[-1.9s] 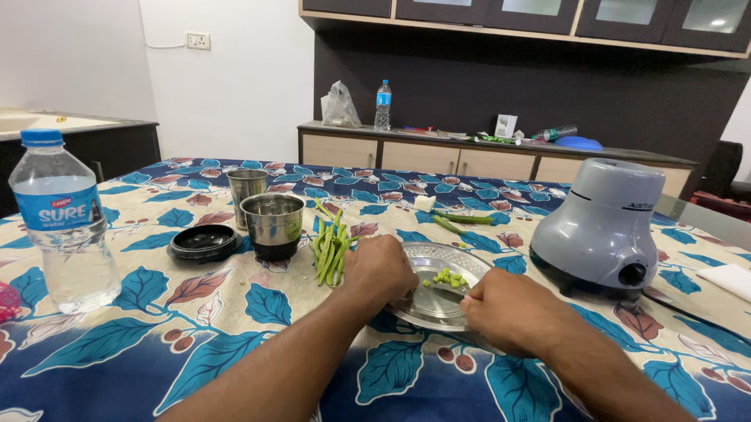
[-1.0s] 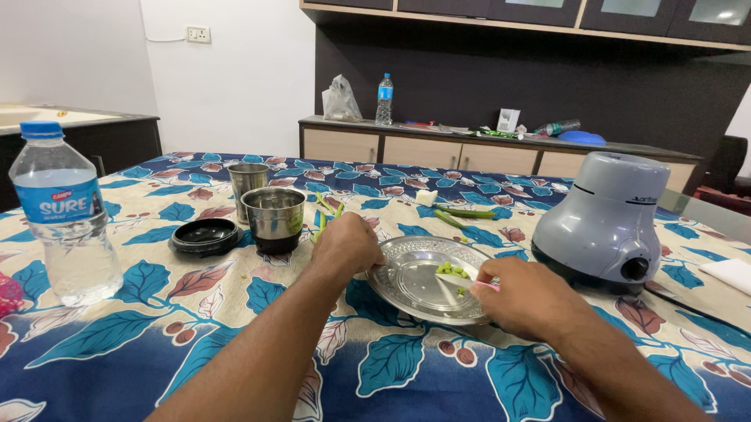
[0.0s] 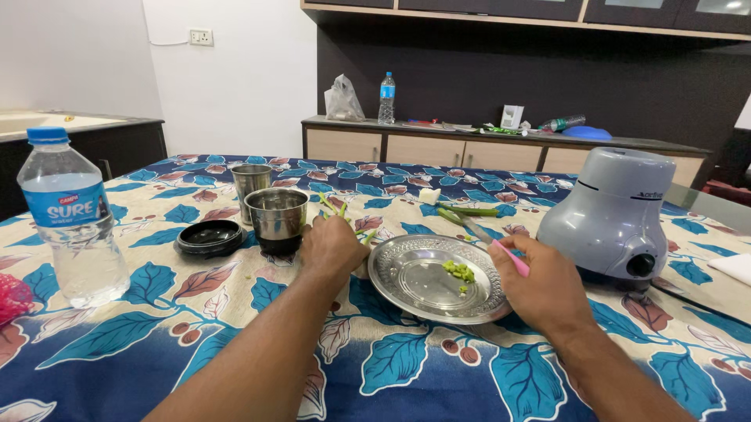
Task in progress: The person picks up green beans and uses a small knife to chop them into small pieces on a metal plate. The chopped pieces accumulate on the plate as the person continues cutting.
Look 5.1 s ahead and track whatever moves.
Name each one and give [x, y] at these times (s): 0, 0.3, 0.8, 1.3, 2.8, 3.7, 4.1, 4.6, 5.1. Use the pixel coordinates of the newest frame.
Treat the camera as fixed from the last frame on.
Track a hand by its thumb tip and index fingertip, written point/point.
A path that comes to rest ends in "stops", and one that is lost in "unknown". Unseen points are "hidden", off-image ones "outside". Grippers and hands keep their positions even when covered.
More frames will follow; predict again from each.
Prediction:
small knife with pink handle: [494, 243] [499, 235] [504, 237] [483, 253] [445, 280] [437, 284] [452, 287] [476, 281] [455, 279]
green bean: [367, 238] [372, 221] [409, 269] [417, 269] [421, 271] hidden hidden hidden [416, 273]
left hand: [370, 251]/[345, 236] [368, 230]/[349, 229] [394, 262]/[380, 254] [410, 273]/[405, 266] [410, 269]/[411, 270] [408, 271]/[407, 276] [409, 274]/[408, 274] [405, 278]/[401, 274] [404, 267]/[400, 268]
right hand: [491, 251]/[496, 252] [502, 242]/[506, 249] [507, 244]/[512, 255] [492, 261]/[498, 266] [453, 286]/[459, 294] [446, 297]/[461, 303] [460, 302]/[473, 318] [485, 289]/[490, 294] [463, 289]/[468, 291]

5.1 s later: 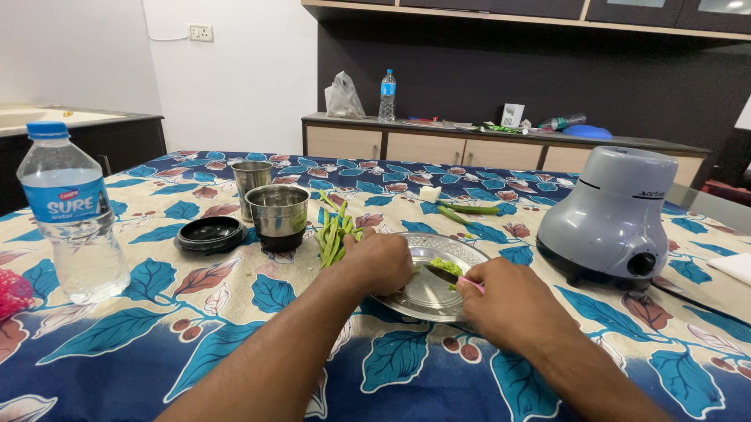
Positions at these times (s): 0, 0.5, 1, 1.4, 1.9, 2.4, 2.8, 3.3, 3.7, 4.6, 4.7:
small knife with pink handle: [454, 278] [448, 278] [439, 278] [436, 277] [441, 287] [445, 287] [446, 283] [461, 280] [444, 276] [433, 280] [436, 283]
left hand: [404, 265]/[399, 266] [409, 267]/[406, 270] [409, 277]/[407, 277] [409, 273]/[403, 271] [414, 278]/[401, 273] [411, 275]/[407, 274] [411, 278]/[407, 277] [413, 284]/[407, 277] [409, 272]/[405, 275] stops
right hand: [463, 288]/[467, 289] [456, 287]/[462, 294] [447, 283]/[457, 297] [442, 284]/[461, 295] [451, 296]/[470, 310] [459, 297]/[462, 305] [457, 291]/[463, 301] [471, 287]/[476, 297] [453, 283]/[461, 295] [440, 290]/[460, 302] [444, 294]/[465, 307]

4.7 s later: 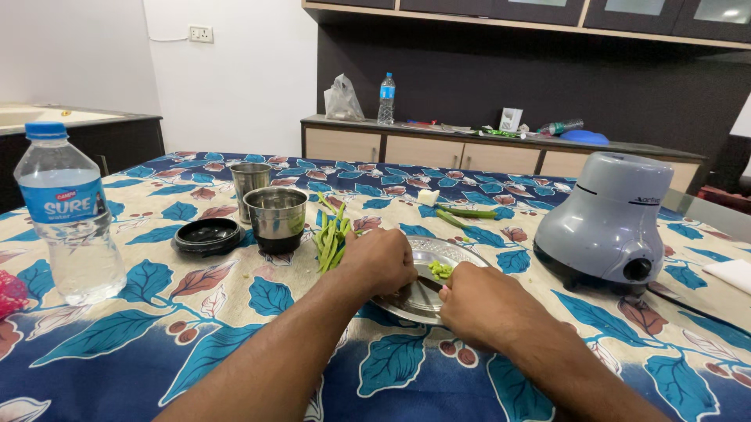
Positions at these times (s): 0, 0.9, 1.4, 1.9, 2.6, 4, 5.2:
small knife with pink handle: [434, 286] [459, 279] [445, 281] [440, 281] [428, 279] [454, 273] [431, 288]
right hand: [443, 297]/[463, 311] [472, 286]/[475, 297] [459, 288]/[465, 302] [452, 288]/[458, 304] [436, 289]/[454, 298] [465, 280]/[470, 293] [440, 294]/[457, 311]

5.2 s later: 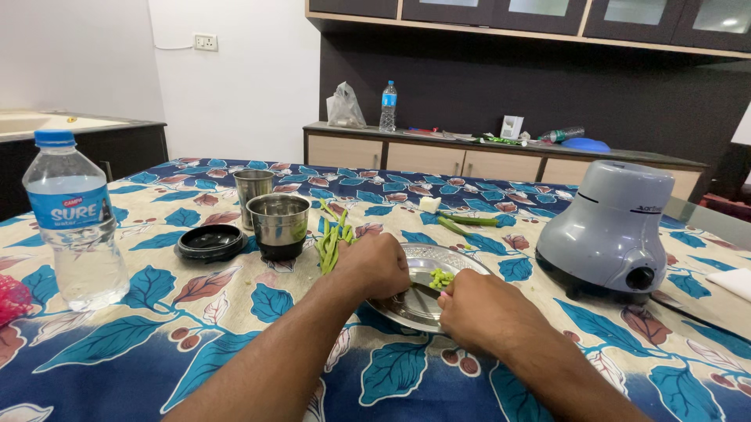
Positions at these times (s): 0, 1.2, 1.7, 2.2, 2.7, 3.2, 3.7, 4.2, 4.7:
small knife with pink handle: [433, 293] [438, 285] [429, 286] [432, 291] [465, 281] [446, 284] [432, 287] [426, 285] [434, 295]
right hand: [442, 299]/[458, 317] [446, 292]/[456, 305] [436, 294]/[453, 304] [439, 300]/[454, 314] [476, 289]/[482, 298] [455, 290]/[456, 290] [443, 295]/[445, 302] [436, 296]/[440, 305] [446, 304]/[454, 321]

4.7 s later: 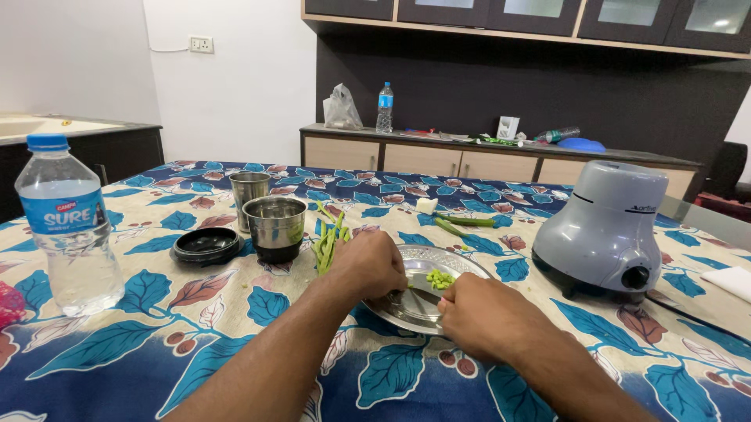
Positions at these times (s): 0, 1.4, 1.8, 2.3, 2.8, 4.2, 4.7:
right hand: [443, 306]/[451, 322] [444, 293]/[447, 302] [438, 295]/[442, 302] [430, 301]/[439, 314] [443, 306]/[453, 322] [439, 294]/[447, 313] [433, 302]/[444, 320]

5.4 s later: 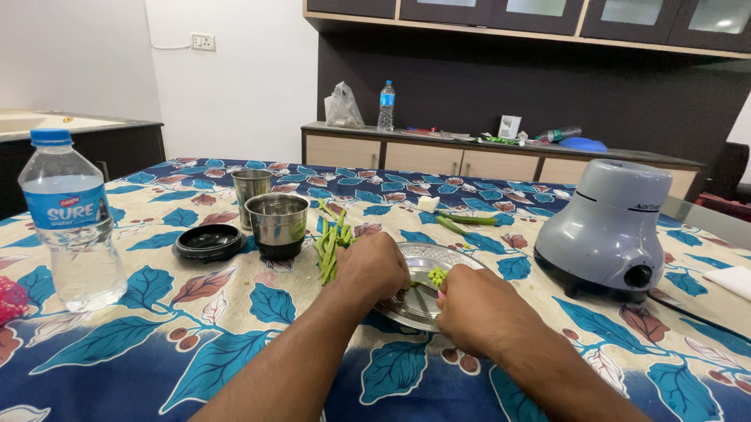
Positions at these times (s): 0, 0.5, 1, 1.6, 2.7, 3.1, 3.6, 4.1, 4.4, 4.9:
small knife with pink handle: [431, 292] [466, 290] [444, 284] [429, 285] [431, 294] [451, 294] [479, 278] [442, 287] stops
right hand: [439, 304]/[449, 316] [478, 297]/[480, 305] [452, 292]/[457, 296] [434, 290]/[443, 304] [442, 304]/[452, 321] [467, 304]/[470, 314] [482, 284]/[490, 284] [448, 293]/[458, 306] [444, 294]/[455, 308] [443, 296]/[455, 311]

